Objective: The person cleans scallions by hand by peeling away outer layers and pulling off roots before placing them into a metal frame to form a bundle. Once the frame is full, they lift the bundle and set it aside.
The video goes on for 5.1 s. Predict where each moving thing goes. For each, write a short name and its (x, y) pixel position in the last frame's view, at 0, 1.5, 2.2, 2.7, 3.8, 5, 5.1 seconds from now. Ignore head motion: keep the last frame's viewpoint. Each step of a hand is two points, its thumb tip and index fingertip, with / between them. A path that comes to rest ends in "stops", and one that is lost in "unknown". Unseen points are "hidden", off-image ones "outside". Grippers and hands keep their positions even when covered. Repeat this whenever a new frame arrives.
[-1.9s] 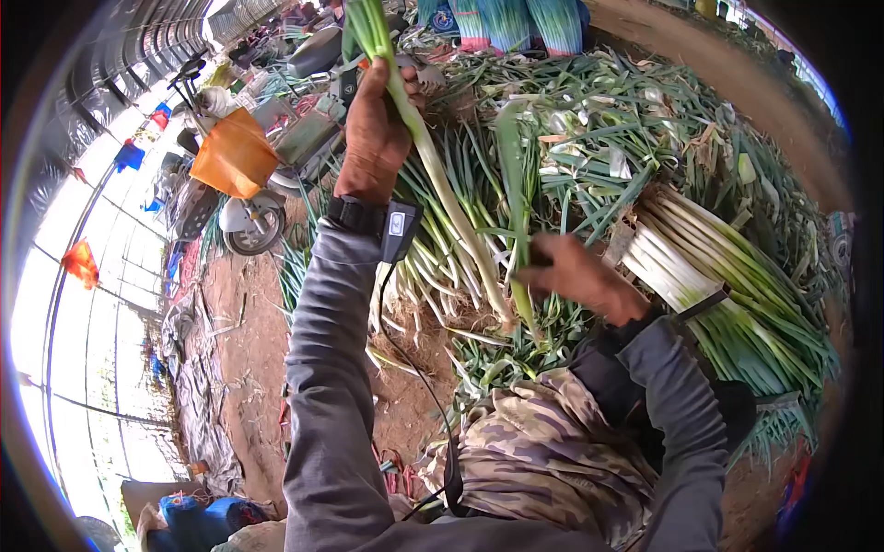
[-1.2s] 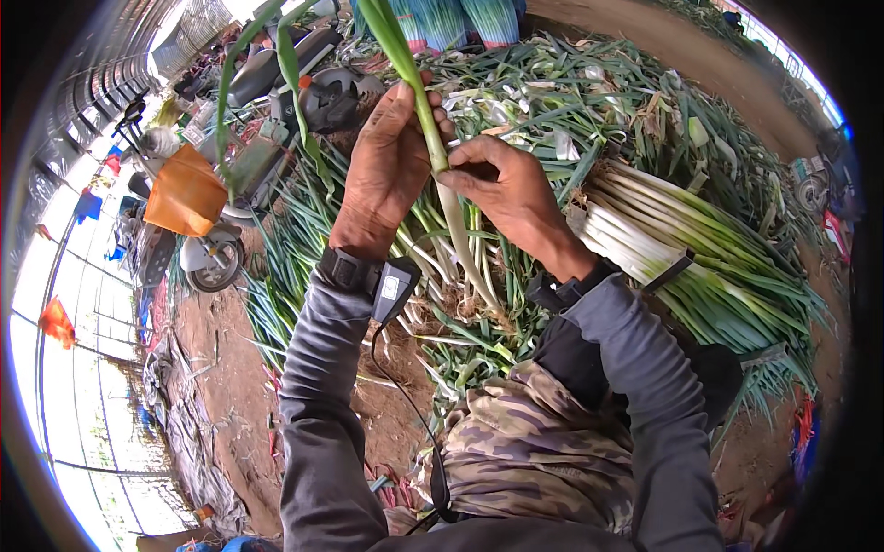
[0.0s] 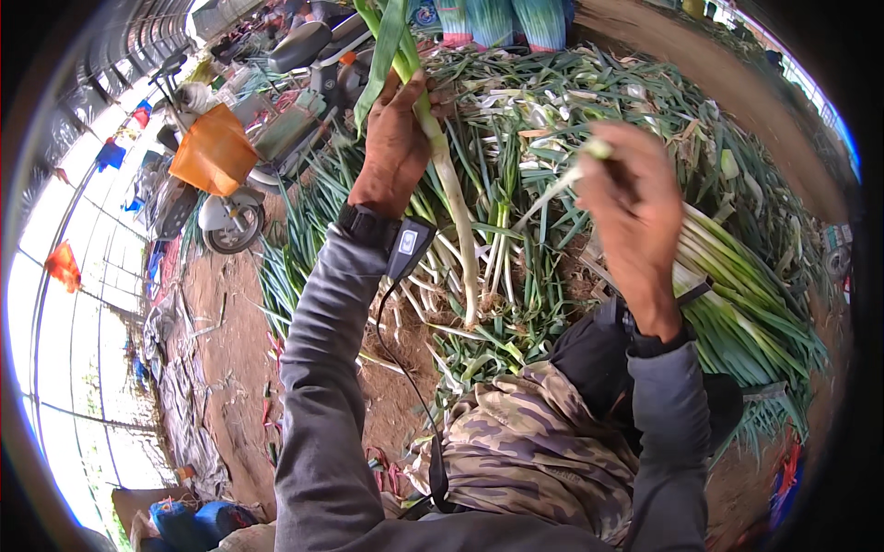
long scallion with white stalk: (438, 145) (407, 127) (453, 131) (412, 138) (401, 171) (515, 167) (522, 168)
left hand: (419, 75)/(416, 62) (374, 55)/(377, 46) (415, 51)/(416, 46) (354, 63)/(355, 60) (378, 115)/(390, 121) (498, 179)/(501, 164) (510, 181)/(513, 166)
right hand: (584, 160)/(597, 130) (504, 240)/(511, 215) (489, 217)/(498, 215) (510, 248)/(525, 246) (559, 214)/(552, 194) (617, 143)/(610, 145) (640, 138)/(627, 143)

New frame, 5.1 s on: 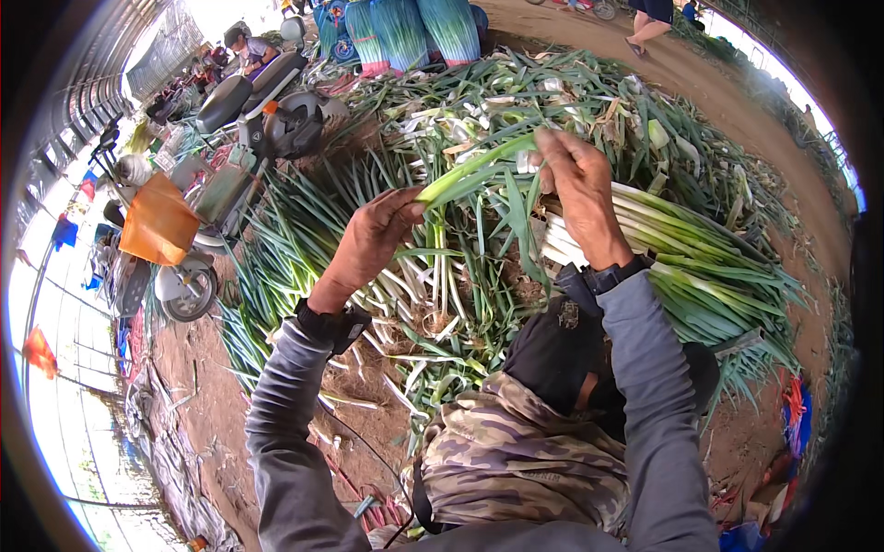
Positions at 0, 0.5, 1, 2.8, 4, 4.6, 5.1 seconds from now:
long scallion with white stalk: (428, 195) (392, 206) (308, 179) (650, 206) hidden hidden hidden
long scallion with white stalk: hidden hidden hidden hidden (438, 256) (445, 251) (447, 219)
slender scallion with white stalk: hidden hidden hidden hidden (445, 255) (451, 247) (441, 224)
left hand: (420, 210)/(423, 193) (383, 220)/(390, 214) (290, 144)/(296, 128) (509, 284)/(510, 285) (448, 304)/(434, 303) (455, 286)/(459, 290) (480, 247)/(484, 245)
right hand: (540, 136)/(529, 144) (470, 201)/(476, 212) (447, 264)/(442, 268) (662, 224)/(665, 225) (709, 279)/(706, 277) (656, 262)/(653, 254) (553, 269)/(536, 231)

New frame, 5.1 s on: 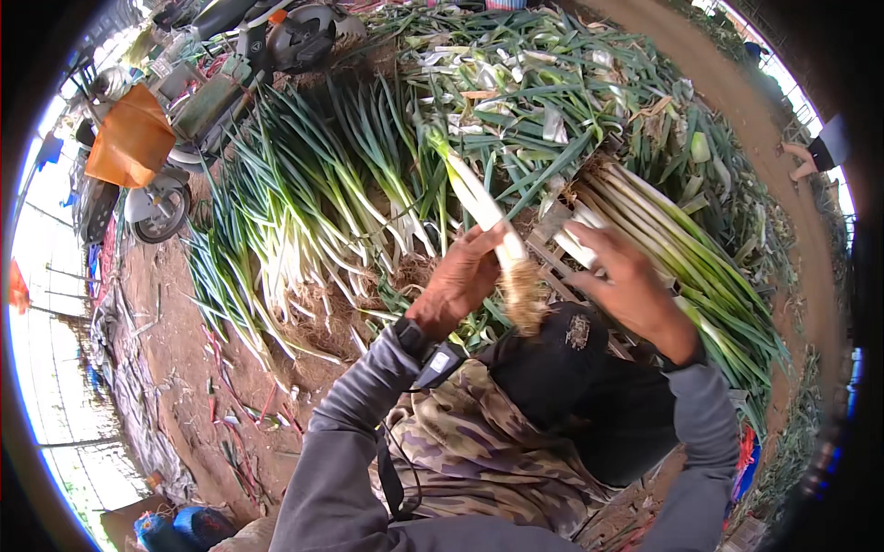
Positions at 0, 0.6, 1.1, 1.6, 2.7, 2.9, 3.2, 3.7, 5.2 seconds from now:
long scallion with white stalk: (463, 179) (496, 196) (492, 200) (441, 128) (454, 185) (453, 181) (441, 191) (435, 190) (398, 194)
slender scallion with white stalk: (456, 186) (480, 208) (456, 238) (434, 267) stops
left hand: (500, 229)/(503, 225) (510, 211)/(520, 221) (430, 192)/(458, 197) (417, 95)/(441, 89) (451, 195)/(457, 170) (451, 194)/(458, 175) (434, 185)/(445, 167) (433, 162)/(428, 149) (399, 160)/(393, 139)
right hand: (580, 281)/(573, 231) (554, 253)/(550, 230) (591, 303)/(593, 278) (540, 266)/(545, 222) (460, 157)/(493, 155) (470, 155)/(475, 153) (448, 183)/(453, 166) (449, 205)/(455, 186) (413, 268)/(419, 258)

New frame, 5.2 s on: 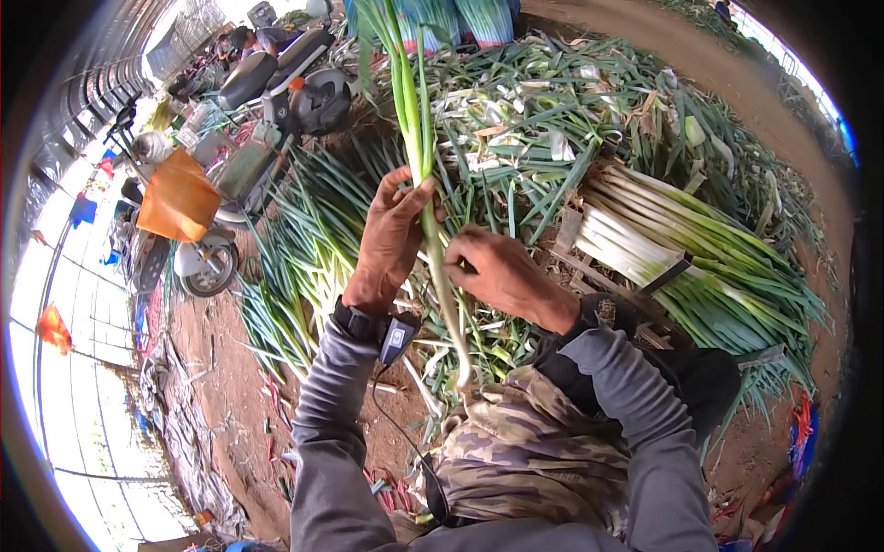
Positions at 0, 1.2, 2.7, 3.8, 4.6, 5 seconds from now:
long scallion with white stalk: (430, 221) (426, 243) (377, 228) (733, 196) (693, 198) (670, 196)
left hand: (424, 186)/(417, 172) (428, 261)/(427, 246) (365, 247)/(369, 225) (613, 233)/(612, 212) (534, 309)/(544, 299) (468, 301)/(463, 300)
right hand: (449, 273)/(452, 264) (502, 250)/(503, 226) (570, 181)/(565, 179) (770, 244)/(772, 230) (738, 277)/(737, 268) (783, 279)/(782, 267)

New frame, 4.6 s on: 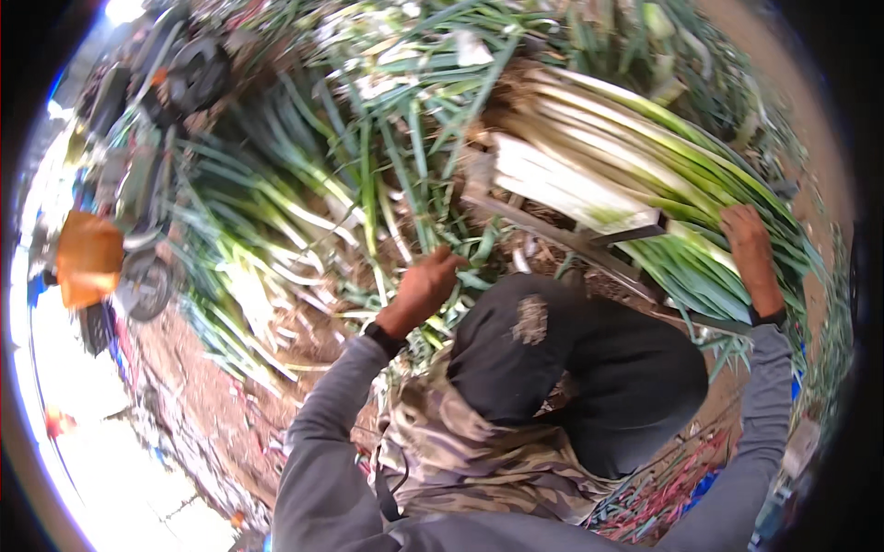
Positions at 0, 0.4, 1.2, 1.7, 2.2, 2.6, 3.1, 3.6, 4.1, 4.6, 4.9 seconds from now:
long scallion with white stalk: (663, 121) (627, 117) (627, 117) hidden hidden hidden hidden hidden hidden hidden hidden
slender scallion with white stalk: (370, 221) (372, 243) (348, 231) (311, 223) (270, 200) (205, 208) (244, 187) (252, 200) (218, 198) (197, 190) (221, 205)
left hand: (450, 276)/(460, 263) (384, 262)/(380, 261) (352, 241)/(346, 226) (258, 262)/(252, 206) (171, 220)/(201, 192) (102, 216)/(119, 184) (145, 213)/(159, 176) (165, 226)/(155, 204) (128, 181)/(124, 175) (86, 197)/(98, 167) (81, 231)/(116, 157)
right hand: (723, 226)/(722, 214) (787, 257)/(786, 237) (644, 263)/(632, 240) (240, 248)/(241, 221) (202, 292)/(190, 246) (315, 341)/(325, 331) (229, 287)/(215, 258) (248, 309)/(246, 297) (317, 448)/(306, 447) (248, 322)/(245, 299) (212, 293)/(222, 264)

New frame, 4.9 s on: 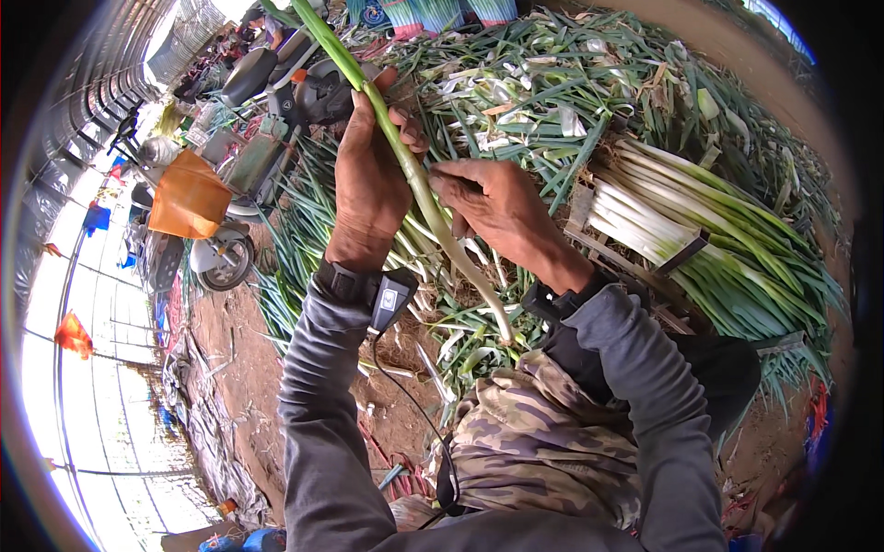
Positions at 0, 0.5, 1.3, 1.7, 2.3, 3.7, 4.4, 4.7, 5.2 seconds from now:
slender scallion with white stalk: (409, 166) (417, 186) (387, 184) (302, 169) (402, 137) (635, 177) (736, 231) (716, 243) (701, 233)
left hand: (354, 96)/(396, 76) (353, 102)/(408, 77) (309, 102)/(361, 65) (220, 111)/(249, 71) (399, 132)/(419, 131) (635, 200)/(644, 166) (663, 195)/(669, 181) (634, 198)/(634, 189) (617, 193)/(620, 183)
right hand: (438, 189)/(439, 182) (441, 203)/(439, 201) (466, 197)/(456, 197) (565, 215)/(554, 220) (515, 223)/(510, 195) (683, 204)/(676, 167) (787, 271)/(789, 256) (733, 257)/(735, 246) (709, 245)/(710, 245)

